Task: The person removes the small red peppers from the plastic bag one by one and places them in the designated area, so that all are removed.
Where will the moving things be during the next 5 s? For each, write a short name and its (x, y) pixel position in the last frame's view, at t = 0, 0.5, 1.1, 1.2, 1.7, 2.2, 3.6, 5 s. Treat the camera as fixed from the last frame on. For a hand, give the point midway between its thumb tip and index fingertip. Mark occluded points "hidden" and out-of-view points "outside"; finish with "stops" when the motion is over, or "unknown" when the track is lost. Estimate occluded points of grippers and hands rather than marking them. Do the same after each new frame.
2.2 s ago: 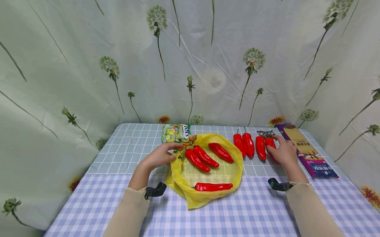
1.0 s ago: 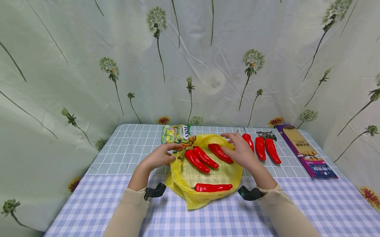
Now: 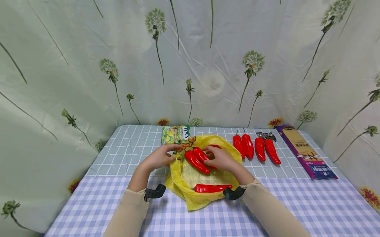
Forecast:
red pepper: (204, 158) (203, 157) (206, 160) (207, 161) (220, 161) (240, 157) (262, 172) (253, 180)
right hand: (200, 158) (200, 158) (204, 162) (206, 162) (220, 163) (240, 160) (262, 175) (254, 173)

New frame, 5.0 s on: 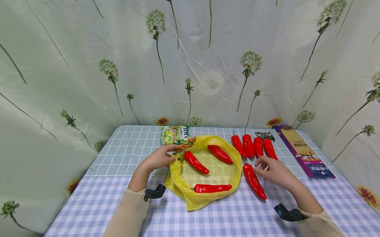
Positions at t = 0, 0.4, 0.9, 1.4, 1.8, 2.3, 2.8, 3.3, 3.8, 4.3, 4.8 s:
red pepper: (196, 163) (196, 163) (196, 163) (196, 163) (196, 163) (196, 164) (195, 166) (201, 166) (208, 167) (222, 166) (243, 165)
right hand: (252, 172) (238, 163) (217, 159) (199, 157) (192, 158) (189, 160) (190, 162) (196, 164) (203, 163) (217, 159) (238, 157)

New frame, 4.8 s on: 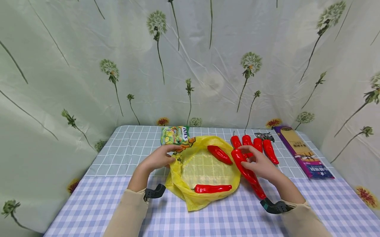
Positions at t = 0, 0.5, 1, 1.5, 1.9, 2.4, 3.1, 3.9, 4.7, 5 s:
red pepper: (243, 165) (262, 169) (267, 179) (266, 180) stops
right hand: (238, 157) (256, 160) (262, 169) (261, 171) (262, 172) (259, 166) (243, 160) (216, 168) (199, 183) (197, 186)

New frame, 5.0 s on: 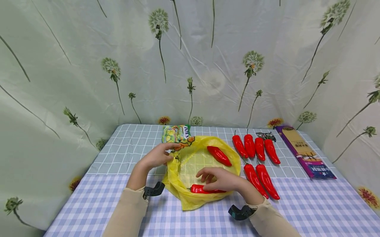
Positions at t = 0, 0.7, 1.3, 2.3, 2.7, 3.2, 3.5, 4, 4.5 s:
red pepper: (207, 190) (208, 190) (213, 185) (228, 168) (238, 164) (251, 166) (261, 167) (273, 171) (277, 176)
right hand: (198, 185) (199, 189) (202, 183) (219, 162) (229, 157) (244, 157) (254, 158) (267, 162) (272, 165)

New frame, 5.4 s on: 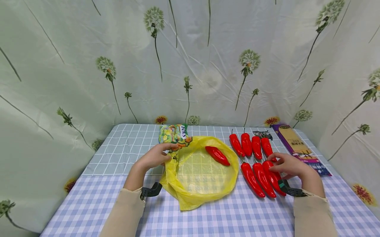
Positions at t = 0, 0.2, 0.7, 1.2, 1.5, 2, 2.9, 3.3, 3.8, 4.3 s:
red pepper: (217, 155) (217, 155) (217, 155) (217, 155) (217, 155) (217, 155) (214, 160) (214, 165) (213, 169) (218, 162)
right hand: (268, 166) (269, 164) (255, 152) (236, 149) (223, 152) (213, 153) (211, 162) (211, 169) (211, 168) (214, 160)

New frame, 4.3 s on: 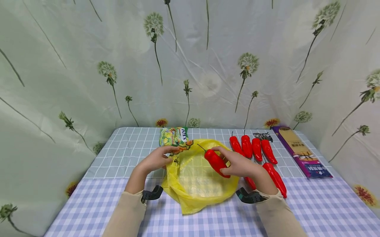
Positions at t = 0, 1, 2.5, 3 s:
red pepper: (217, 163) (246, 148) (284, 168) (286, 174)
right hand: (214, 162) (242, 147) (277, 161) (280, 167)

